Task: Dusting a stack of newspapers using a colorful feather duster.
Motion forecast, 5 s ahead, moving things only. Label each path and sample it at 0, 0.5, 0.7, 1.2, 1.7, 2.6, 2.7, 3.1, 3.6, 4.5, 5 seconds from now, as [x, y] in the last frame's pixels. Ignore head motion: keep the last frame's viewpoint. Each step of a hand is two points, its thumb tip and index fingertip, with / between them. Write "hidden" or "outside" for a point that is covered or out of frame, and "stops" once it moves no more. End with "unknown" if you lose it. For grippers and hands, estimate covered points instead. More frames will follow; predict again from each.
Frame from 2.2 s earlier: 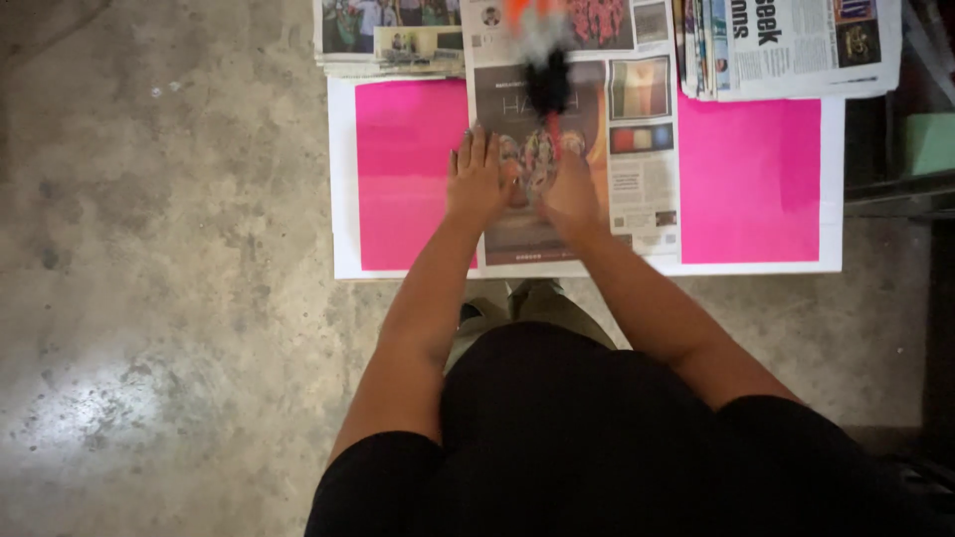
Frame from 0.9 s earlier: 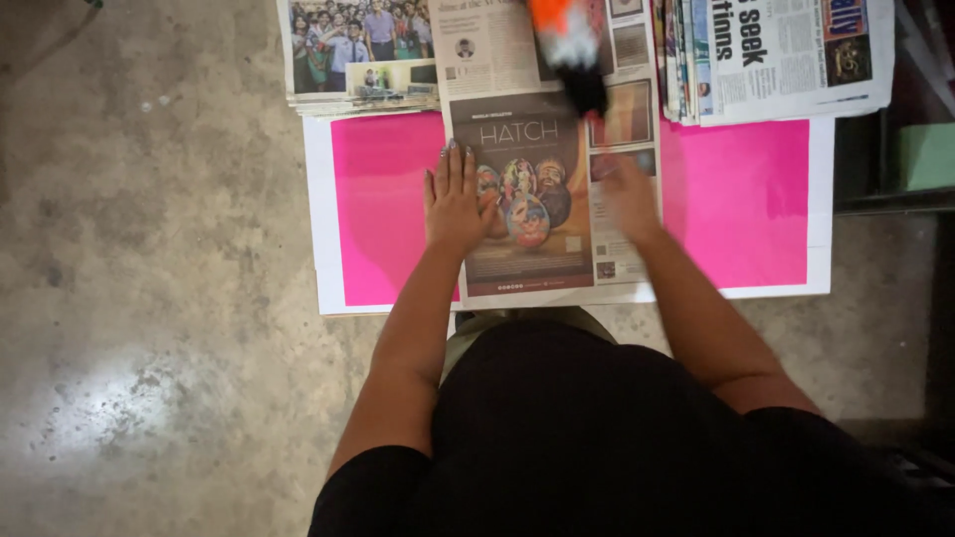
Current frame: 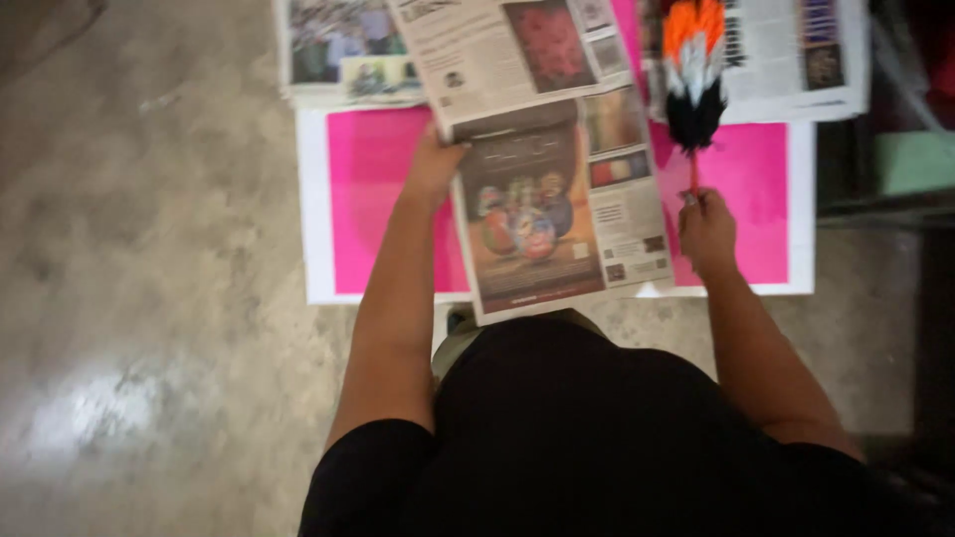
colorful feather duster: [694, 95] [636, 53] [627, 83] stops
newspaper with blue masthead band and Hatch ad: [537, 119] [489, 217] [500, 238] [509, 228] [470, 245] [711, 237] [710, 233] [705, 211] [663, 149] [800, 46] [800, 46]
left hand: [472, 153]/[462, 120] [415, 268]/[456, 254] [408, 273]/[442, 258] [347, 187]/[358, 182] [362, 198]/[364, 178] [551, 285]/[532, 228] [605, 291]/[591, 221] [609, 238]/[617, 229] [589, 169]/[580, 166] [510, 234]/[507, 219] [355, 132]/[351, 124]
right hand: [689, 203]/[683, 202] [608, 129]/[605, 81] [604, 122]/[583, 78] [582, 169]/[569, 144] [557, 229]/[568, 205] [886, 226]/[881, 212] [837, 222]/[831, 217] [789, 189]/[884, 152] [789, 189]/[799, 153] [888, 93]/[900, 76] [677, 154]/[693, 145]

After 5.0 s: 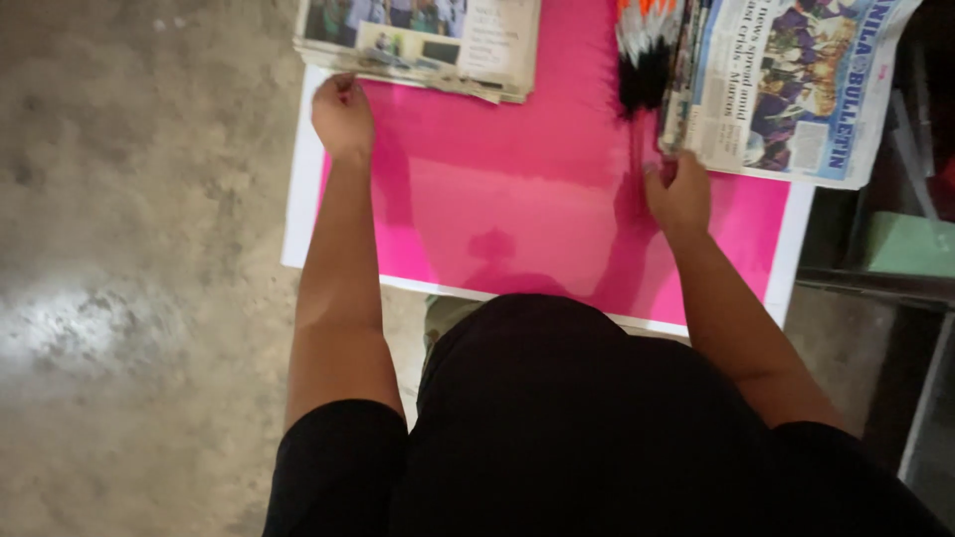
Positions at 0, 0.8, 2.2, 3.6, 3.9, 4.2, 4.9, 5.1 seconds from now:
colorful feather duster: [645, 63] [612, 117] [710, 166] [544, 196] [582, 196] [521, 216] [562, 213] [634, 211]
newspaper with schoolchildren photo: [421, 27] [429, 16] [526, 163] stops
left hand: [355, 88]/[353, 81] [350, 59]/[329, 20] [484, 283]/[475, 256] [468, 224]/[467, 184] [469, 225]/[469, 188] [471, 232]/[468, 191] [471, 226]/[468, 188] [468, 219]/[465, 180]
right hand: [651, 170]/[667, 165] [594, 241]/[596, 233] [680, 250]/[678, 244] [559, 282]/[560, 285] [575, 292]/[583, 285] [532, 309]/[540, 305] [561, 314]/[572, 301] [627, 296]/[633, 296]

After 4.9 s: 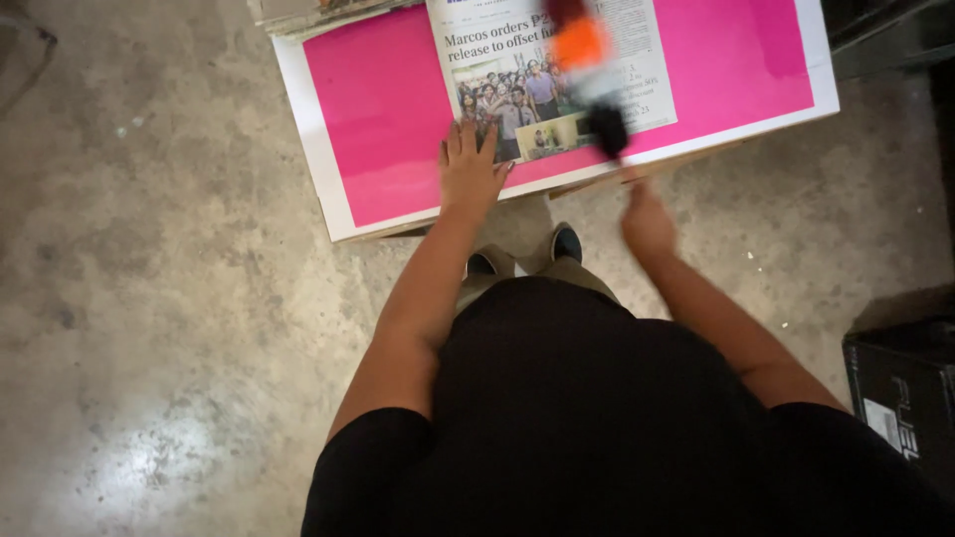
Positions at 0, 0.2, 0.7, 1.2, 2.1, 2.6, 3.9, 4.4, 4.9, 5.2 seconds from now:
colorful feather duster: [598, 104] [672, 66] outside outside outside outside [609, 73] [539, 99] outside outside
newspaper with schoolchildren photo: [549, 66] [549, 66] [550, 63] [559, 60] [577, 31] [542, 39] stops
left hand: [510, 165]/[492, 127] [504, 158]/[487, 119] [484, 159]/[445, 128] [482, 150]/[468, 131] outside [506, 116]/[481, 68] [487, 131]/[457, 89] stops
right hand: [635, 208]/[639, 191] [694, 159]/[700, 157] [754, 61]/[754, 35] [627, 143]/[630, 95] outside [613, 62]/[618, 22] [637, 172]/[636, 165] [596, 191]/[591, 181] [745, 78]/[748, 71] [775, 11]/outside

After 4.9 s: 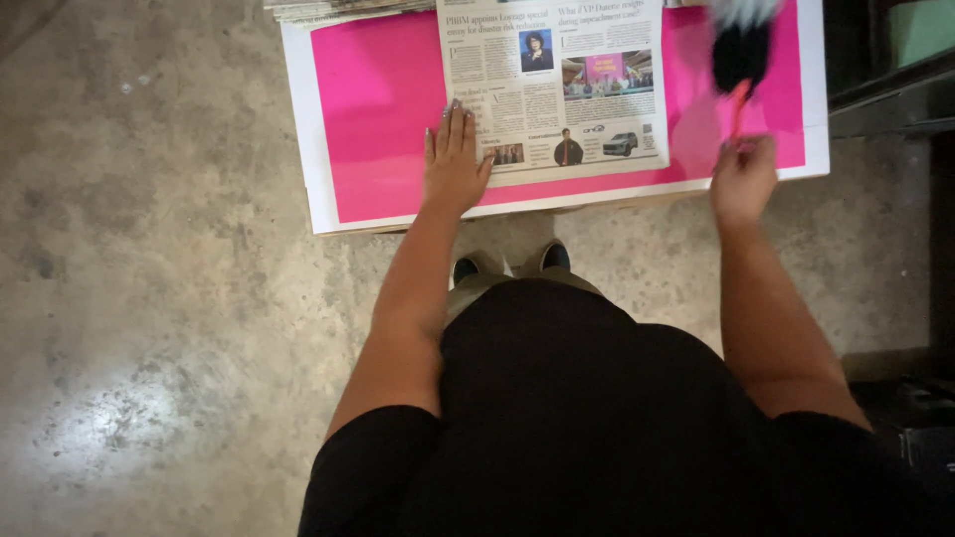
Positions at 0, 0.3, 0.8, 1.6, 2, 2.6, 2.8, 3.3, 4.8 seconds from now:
colorful feather duster: [743, 33] outside [699, 12] stops
newspaper with schoolchildren photo: [554, 82] [554, 82] [554, 80] [611, 104] [558, 37] [531, 26] stops
left hand: [491, 158]/[467, 113] [489, 155]/[459, 113] [475, 143]/[433, 116] outside outside [495, 56]/[481, 8] [495, 60]/[478, 11] [497, 67]/[477, 11] [495, 96]/[474, 49]
right hand: [738, 147]/[741, 141] [774, 89]/[773, 74] [549, 196]/[544, 131] [651, 152]/[674, 118] [565, 165]/[545, 143] [532, 183]/[519, 143] [574, 42]/[575, 3] outside [636, 55]/[638, 40]

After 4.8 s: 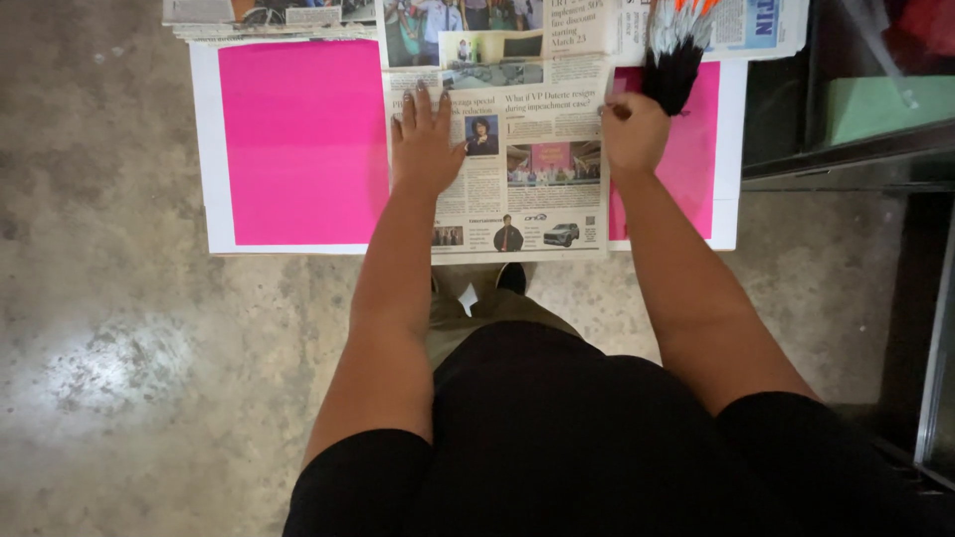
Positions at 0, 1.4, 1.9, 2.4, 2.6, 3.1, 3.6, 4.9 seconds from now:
newspaper with schoolchildren photo: [498, 84] [498, 84] [499, 90] [489, 84] [495, 86] [421, 91] [423, 104] [428, 66]
left hand: [460, 143]/[440, 94] [536, 136]/[539, 81] [537, 135]/[539, 78] [559, 105]/[532, 54] [537, 70]/[514, 55] [223, 69]/[207, 93] [225, 79]/[132, 64] [423, 13]/outside
right hand: [607, 114]/[610, 100] [603, 103]/[609, 109] [601, 100]/[613, 109] [588, 91]/[584, 84] [550, 112]/[534, 98] [527, 146]/[540, 104] [535, 155]/[547, 115] [399, 244]/[398, 190]

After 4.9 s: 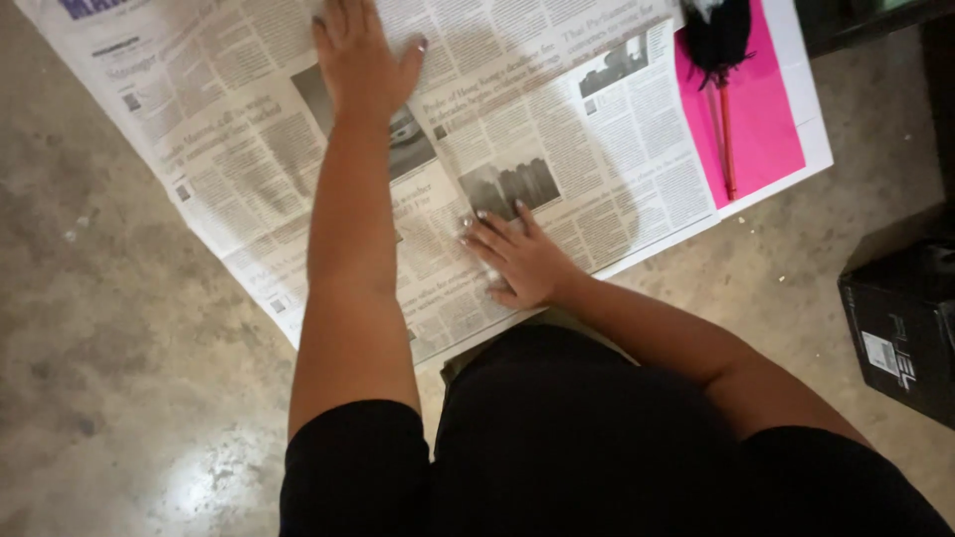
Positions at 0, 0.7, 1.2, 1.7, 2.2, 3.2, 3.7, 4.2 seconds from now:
colorful feather duster: [713, 21] [713, 21] [713, 21] outside [810, 76] [588, 245] [670, 199] [756, 171]
left hand: [419, 35]/outside [501, 122]/[462, 63] [553, 237]/[517, 194] [589, 258]/[559, 224] [573, 259]/[545, 224] [567, 258]/[527, 216] [567, 269]/[538, 219] [567, 265]/[538, 214]
right hand: [483, 292]/[462, 238] [479, 283]/[464, 225] [641, 187]/[648, 131] [735, 103]/[737, 66] [780, 184]/[783, 168] [635, 310]/[641, 301] [690, 278]/[687, 263] [757, 246]/[762, 240]

